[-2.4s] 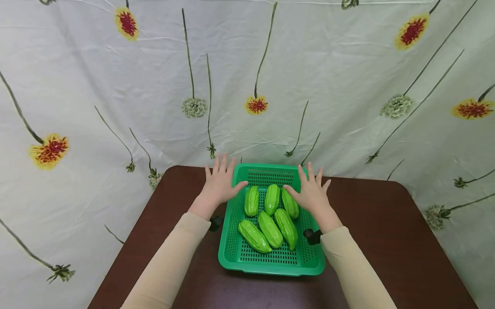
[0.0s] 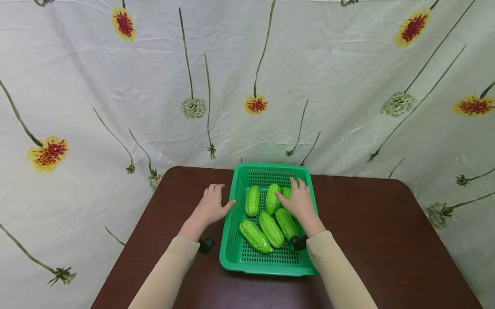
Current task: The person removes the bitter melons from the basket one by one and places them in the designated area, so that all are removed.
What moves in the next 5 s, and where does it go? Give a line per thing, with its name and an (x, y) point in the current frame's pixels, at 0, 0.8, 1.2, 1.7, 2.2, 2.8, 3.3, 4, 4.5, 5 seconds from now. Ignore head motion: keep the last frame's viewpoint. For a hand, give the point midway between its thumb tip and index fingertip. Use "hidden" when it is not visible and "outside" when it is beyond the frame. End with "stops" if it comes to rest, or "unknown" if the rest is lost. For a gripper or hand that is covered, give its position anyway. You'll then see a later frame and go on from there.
green bitter melon: (289, 201) (289, 201) (289, 201) (289, 200) (289, 199) (288, 198) (288, 188) (310, 178) (332, 187) (332, 205)
left hand: (220, 192) (222, 202) stops
right hand: (274, 185) (277, 192) (277, 195) (278, 196) (278, 197) (277, 196) (277, 186) (299, 173) (322, 181) (323, 200)

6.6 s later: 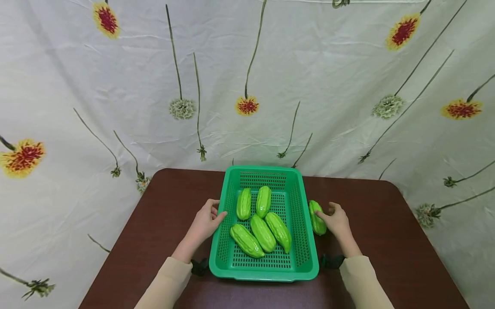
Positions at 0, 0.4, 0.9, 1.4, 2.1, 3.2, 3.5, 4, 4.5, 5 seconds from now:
green bitter melon: (279, 230) (279, 230) (279, 230) (279, 230) (279, 230) (279, 231) (279, 231) (278, 226) (277, 213) (285, 203)
right hand: (313, 206) (316, 189) (302, 175) (282, 181) (265, 198) (265, 219) (265, 220) (264, 214) (264, 202) (274, 192)

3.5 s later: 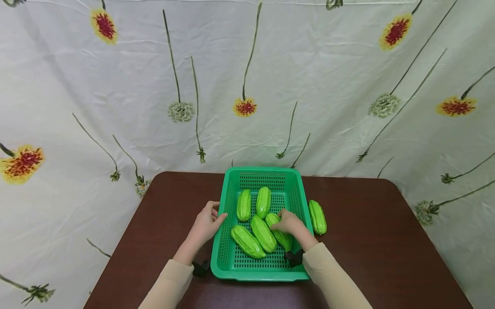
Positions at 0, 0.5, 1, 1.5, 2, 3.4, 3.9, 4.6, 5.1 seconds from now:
green bitter melon: (279, 231) (278, 226) (277, 213) (284, 202) (302, 196) (335, 215) (335, 219) (333, 223) (333, 223)
right hand: (265, 220) (264, 214) (264, 203) (273, 192) (292, 184) (325, 206) (324, 209) stops

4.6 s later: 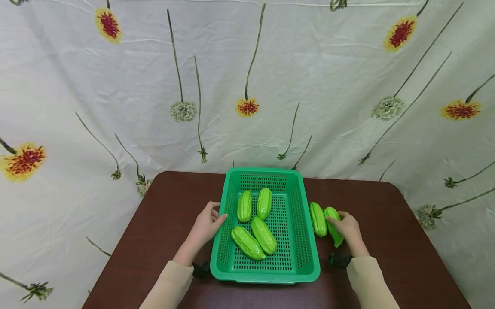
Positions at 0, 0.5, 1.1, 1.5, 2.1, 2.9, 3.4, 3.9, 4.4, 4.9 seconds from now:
right hand: (324, 214) (324, 215) (322, 202) (306, 185) (271, 189) (251, 210) (250, 221) (252, 229) (251, 230) (250, 222)

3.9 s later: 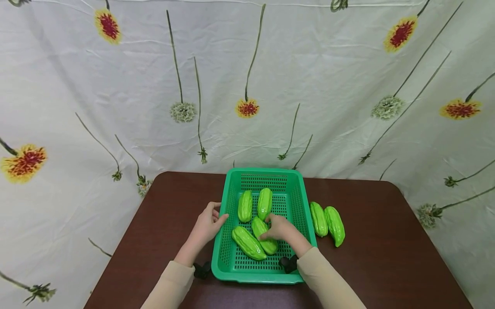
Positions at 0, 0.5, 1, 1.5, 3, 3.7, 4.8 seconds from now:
green bitter melon: (265, 235) (265, 235) (264, 226) (265, 210) (321, 193) (347, 206) (351, 221)
right hand: (252, 229) (252, 230) (251, 222) (254, 206) (313, 188) (339, 202) (342, 215)

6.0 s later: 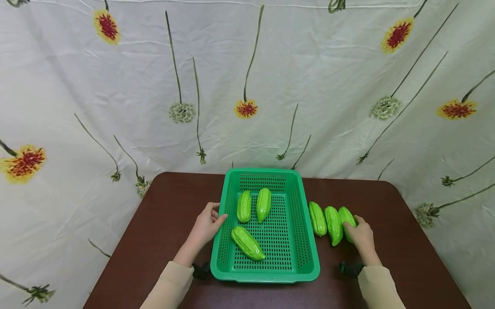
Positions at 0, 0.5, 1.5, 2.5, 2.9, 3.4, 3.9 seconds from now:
right hand: (341, 219) (341, 214) (329, 181) (274, 183) (257, 192) (243, 204) (233, 214)

